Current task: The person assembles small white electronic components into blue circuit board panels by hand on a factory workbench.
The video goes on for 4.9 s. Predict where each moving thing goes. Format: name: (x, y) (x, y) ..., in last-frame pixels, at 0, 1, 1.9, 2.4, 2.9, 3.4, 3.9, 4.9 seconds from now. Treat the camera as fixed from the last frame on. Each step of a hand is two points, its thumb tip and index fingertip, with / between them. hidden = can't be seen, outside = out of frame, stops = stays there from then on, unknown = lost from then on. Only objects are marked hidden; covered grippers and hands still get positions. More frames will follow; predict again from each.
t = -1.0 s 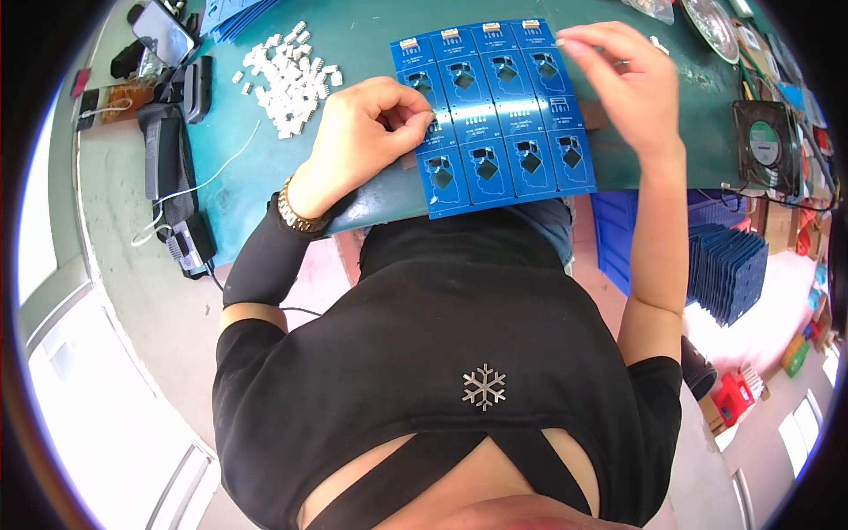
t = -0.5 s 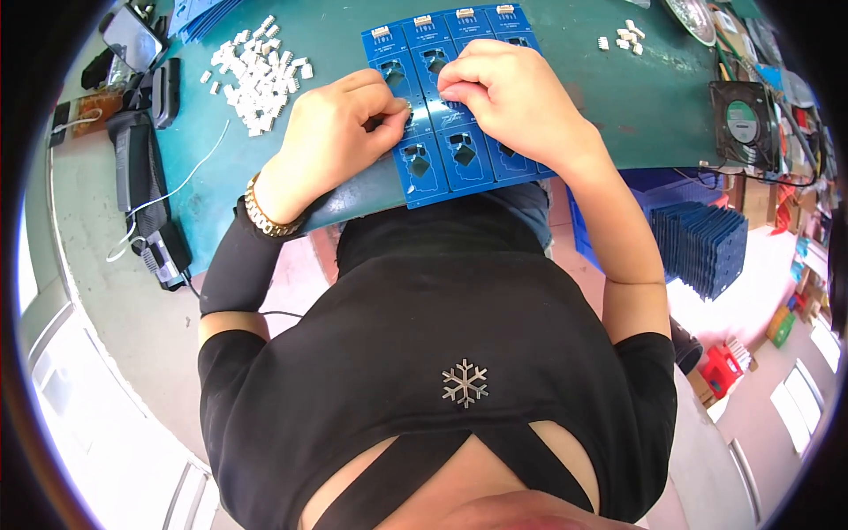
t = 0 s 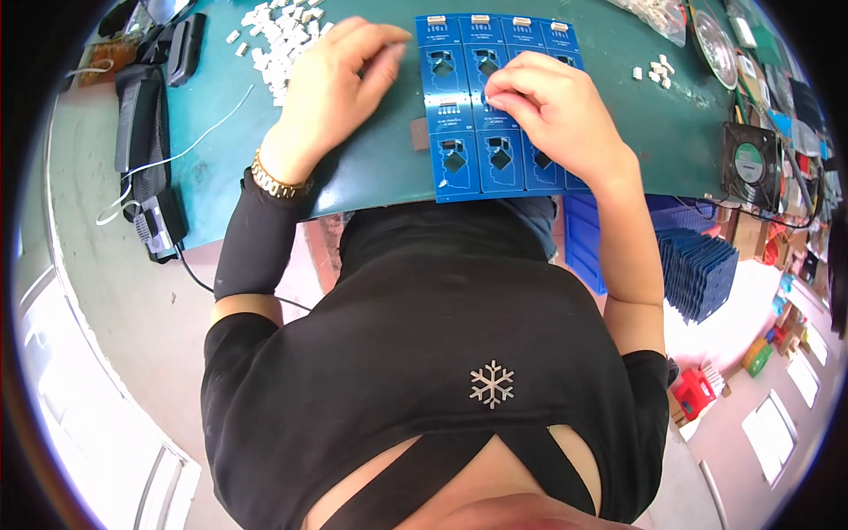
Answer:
small white connector: (490, 101) (460, 88) hidden hidden hidden hidden hidden hidden
small white connector: hidden hidden hidden hidden (527, 66) (529, 57) (530, 67) (527, 83)
small white connector: hidden hidden (612, 86) (565, 100) (558, 90) stops
left hand: (400, 53)/(405, 41) (338, 40)/(337, 34) (527, 65)/(544, 59) (514, 91)/(525, 84) (518, 65)/(534, 57) (526, 57)/(530, 49) (522, 63)/(525, 57) (516, 80)/(520, 74)
right hand: (497, 97)/(494, 92) (630, 67)/(633, 64) (612, 88)/(613, 72) (568, 101)/(571, 87) (573, 97)/(558, 84) (577, 94)/(561, 86) (569, 88)/(560, 82) (560, 85)/(549, 47)

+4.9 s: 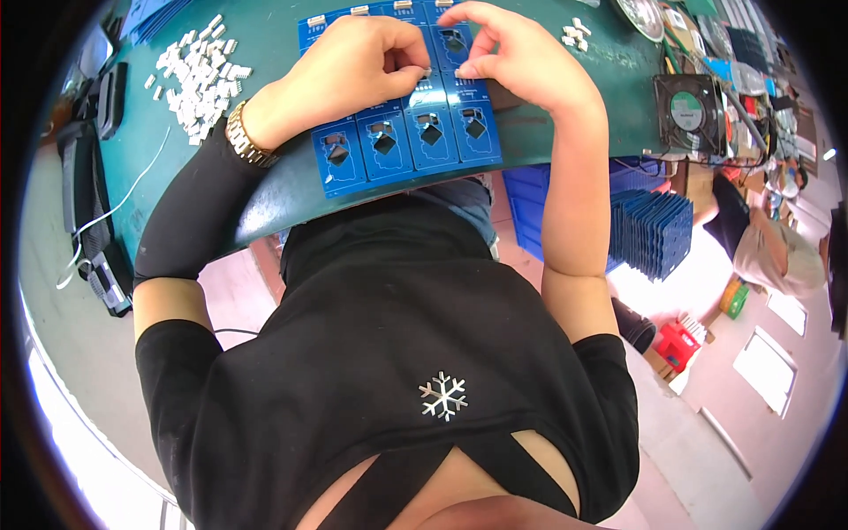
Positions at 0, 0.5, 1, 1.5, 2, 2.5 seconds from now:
blue circuit board panel: (400, 93) (400, 93) (397, 93) (416, 96) hidden outside
small white connector: hidden hidden hidden (395, 105) hidden outside
small white connector: (425, 73) (419, 75) (418, 79) (438, 95) hidden outside
small white connector: (464, 73) (459, 73) (460, 72) (482, 88) hidden outside
left hand: (414, 72)/(418, 66) (406, 77)/(407, 71) (394, 77)/(404, 73) (394, 54)/(414, 44) (461, 236)/(481, 202) (477, 223)/(460, 173)
right hand: (464, 68)/(448, 32) (513, 85)/(521, 64) (474, 135)/(472, 132) (502, 151)/(489, 132) outside outside

